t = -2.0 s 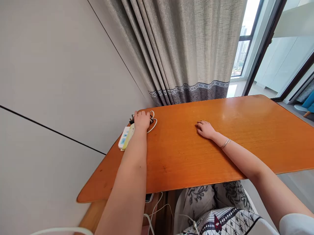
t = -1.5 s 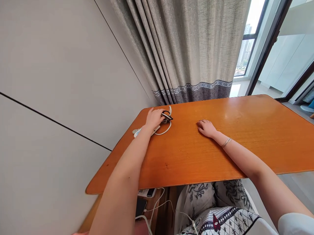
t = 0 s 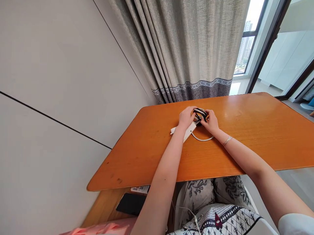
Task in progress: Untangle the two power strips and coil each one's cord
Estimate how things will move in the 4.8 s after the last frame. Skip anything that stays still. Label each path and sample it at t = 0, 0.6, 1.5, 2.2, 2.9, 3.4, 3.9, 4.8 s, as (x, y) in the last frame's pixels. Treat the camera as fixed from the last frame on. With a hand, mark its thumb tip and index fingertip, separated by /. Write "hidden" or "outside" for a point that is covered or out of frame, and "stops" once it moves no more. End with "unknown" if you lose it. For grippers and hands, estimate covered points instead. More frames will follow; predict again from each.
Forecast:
white power strip with white cord: (174, 131) (173, 129) (174, 130) (174, 127) (176, 124) (181, 122) (181, 122) (177, 122)
left hand: (194, 113)/(197, 108) (196, 113)/(196, 113) (196, 110)/(195, 112) (194, 109)/(193, 113) (185, 110)/(184, 111) (182, 107)/(183, 109) (179, 104)/(179, 106) (197, 113)/(195, 108)
right hand: (202, 118)/(203, 112) (204, 119)/(202, 109) (202, 117)/(203, 114) (202, 119)/(198, 119) (207, 116)/(207, 110) (219, 106)/(220, 110) (233, 104)/(226, 106) (220, 109)/(222, 104)

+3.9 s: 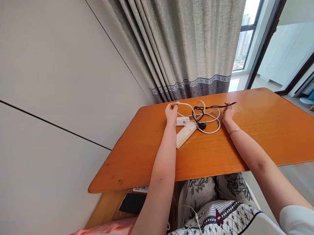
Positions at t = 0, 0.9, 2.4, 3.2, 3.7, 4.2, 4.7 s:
yellowish power strip with black cord: (185, 134) (190, 132) (187, 134) (187, 136) (187, 136) (189, 137) (191, 139)
white power strip with white cord: (181, 121) (176, 121) (172, 120) (183, 122) (182, 123) (175, 121) (173, 120)
left hand: (178, 102)/(177, 105) (196, 111)/(194, 107) (196, 116)/(197, 113) (189, 98)/(192, 101) (188, 101)/(191, 101) (204, 113)/(205, 113) (197, 100)/(198, 106)
right hand: (232, 101)/(225, 103) (219, 106)/(221, 101) (199, 113)/(197, 107) (199, 112)/(194, 112) (208, 99)/(205, 98) (218, 94)/(202, 100) (209, 101)/(196, 109)

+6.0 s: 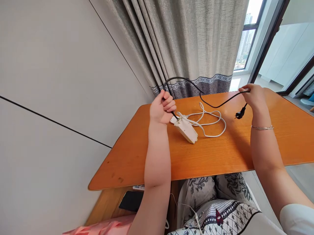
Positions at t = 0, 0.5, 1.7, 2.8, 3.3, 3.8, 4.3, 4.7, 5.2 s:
yellowish power strip with black cord: (186, 131) (178, 136) (196, 129) (194, 136) (190, 134) (195, 134) (190, 133) (195, 137) (196, 137)
left hand: (167, 84)/(166, 100) (167, 84)/(163, 104) (178, 87)/(181, 99) (201, 100)/(202, 103) (194, 91)/(193, 104) (201, 96)/(198, 109) (187, 91)/(188, 103) (186, 93)/(187, 107) (190, 90)/(188, 109)
right hand: (238, 89)/(240, 91) (230, 113)/(227, 101) (208, 105)/(205, 98) (205, 127)/(204, 121) (205, 103)/(194, 100) (199, 115)/(189, 97) (209, 99)/(206, 101) (206, 95)/(204, 104) (209, 91)/(209, 103)

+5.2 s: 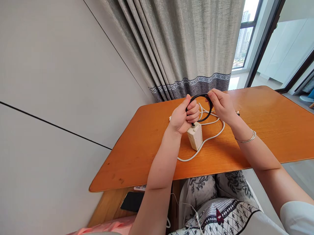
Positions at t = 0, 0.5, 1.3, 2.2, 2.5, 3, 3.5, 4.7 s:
yellowish power strip with black cord: (195, 137) (196, 137) (189, 130) (195, 132) (192, 137) (193, 139) (191, 140) (189, 128)
left hand: (188, 90)/(186, 108) (187, 93)/(187, 108) (153, 80)/(168, 98) (185, 90)/(189, 103) (185, 92)/(192, 92) (206, 101)/(201, 115) (202, 109)/(194, 120) (156, 85)/(169, 101)
right hand: (208, 90)/(208, 103) (207, 89)/(206, 103) (203, 114)/(201, 115) (196, 118)/(191, 118) (202, 121)/(195, 117) (200, 111)/(203, 106) (205, 108)/(201, 109) (201, 121)/(193, 115)

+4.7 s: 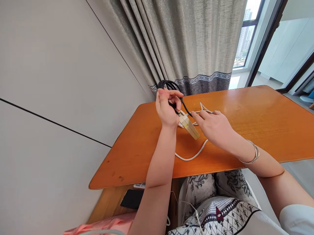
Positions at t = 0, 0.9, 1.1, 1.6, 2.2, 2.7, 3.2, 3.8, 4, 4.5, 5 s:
yellowish power strip with black cord: (189, 126) (196, 139) (196, 139) (196, 138) (188, 131) (206, 140) (207, 90) (205, 94) (206, 93) (242, 82) (243, 97)
left hand: (156, 82)/(169, 98) (207, 104)/(203, 114) (209, 106)/(206, 112) (211, 100)/(208, 106) (137, 77)/(157, 88) (156, 81)/(169, 92) (185, 87)/(192, 92) (190, 89)/(198, 93) (192, 91)/(196, 90) (200, 99)/(197, 92) (208, 105)/(206, 100)
right hand: (201, 120)/(193, 114) (202, 110)/(201, 87) (203, 101)/(203, 87) (205, 96)/(206, 85) (191, 116)/(186, 106) (195, 127)/(187, 124) (199, 104)/(197, 91) (200, 99)/(203, 86) (201, 97)/(204, 86) (238, 81)/(243, 79) (240, 98)/(249, 97)

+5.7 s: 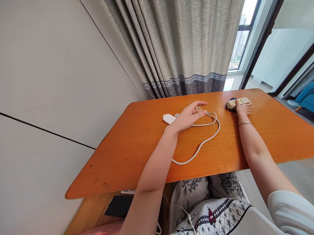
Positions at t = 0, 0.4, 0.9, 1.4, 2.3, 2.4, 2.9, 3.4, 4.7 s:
white power strip with white cord: (169, 119) (169, 119) (169, 119) (174, 123) (199, 137) (199, 133) (184, 119) (187, 115) hidden
left hand: (207, 112)/(207, 106) (202, 106)/(200, 101) (174, 90)/(175, 91) (185, 96)/(185, 98) (193, 97)/(199, 109) (199, 102)/(204, 110) (159, 83)/(173, 85) (191, 95)/(192, 92) (193, 99)/(194, 114)
right hand: (236, 101)/(248, 103) (255, 96)/(257, 94) (199, 109)/(195, 106) (189, 117)/(190, 118) (215, 92)/(210, 94) (213, 92)/(209, 93) (200, 115)/(196, 109) (202, 120)/(199, 120) unknown

